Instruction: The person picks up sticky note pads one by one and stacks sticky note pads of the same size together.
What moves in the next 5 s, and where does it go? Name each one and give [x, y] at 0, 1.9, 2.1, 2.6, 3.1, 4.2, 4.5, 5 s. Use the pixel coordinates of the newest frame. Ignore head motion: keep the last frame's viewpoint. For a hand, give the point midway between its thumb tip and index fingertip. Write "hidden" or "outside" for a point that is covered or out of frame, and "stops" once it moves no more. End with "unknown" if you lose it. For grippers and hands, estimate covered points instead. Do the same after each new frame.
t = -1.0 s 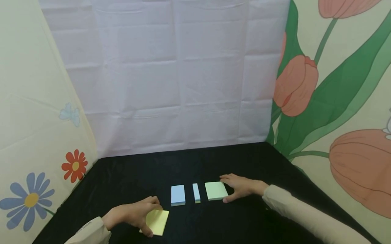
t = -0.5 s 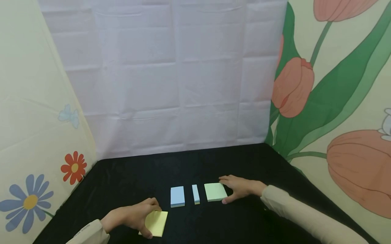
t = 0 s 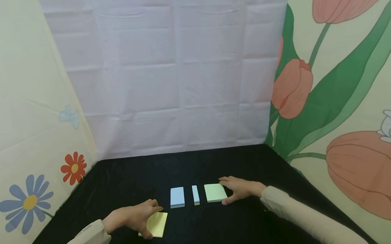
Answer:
yellow square sticky note pad: [154, 224] [155, 217] [154, 217] [154, 216] [156, 211] [165, 205] [167, 204] [172, 201]
left hand: [167, 225] [168, 224] [168, 224] [169, 224] [171, 217] [179, 210] [181, 209] [185, 206]

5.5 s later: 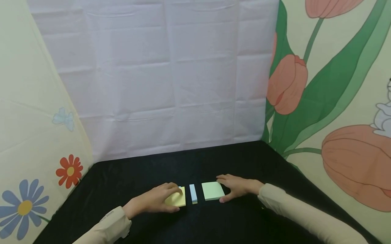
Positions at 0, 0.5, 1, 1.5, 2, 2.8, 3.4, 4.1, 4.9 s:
yellow square sticky note pad: [175, 197] [181, 193] [185, 191] [189, 190] [191, 191] [192, 190] [194, 189] [199, 187] [207, 188]
left hand: [188, 202] [195, 197] [199, 195] [202, 194] [204, 195] [205, 194] [208, 193] [212, 191] [221, 193]

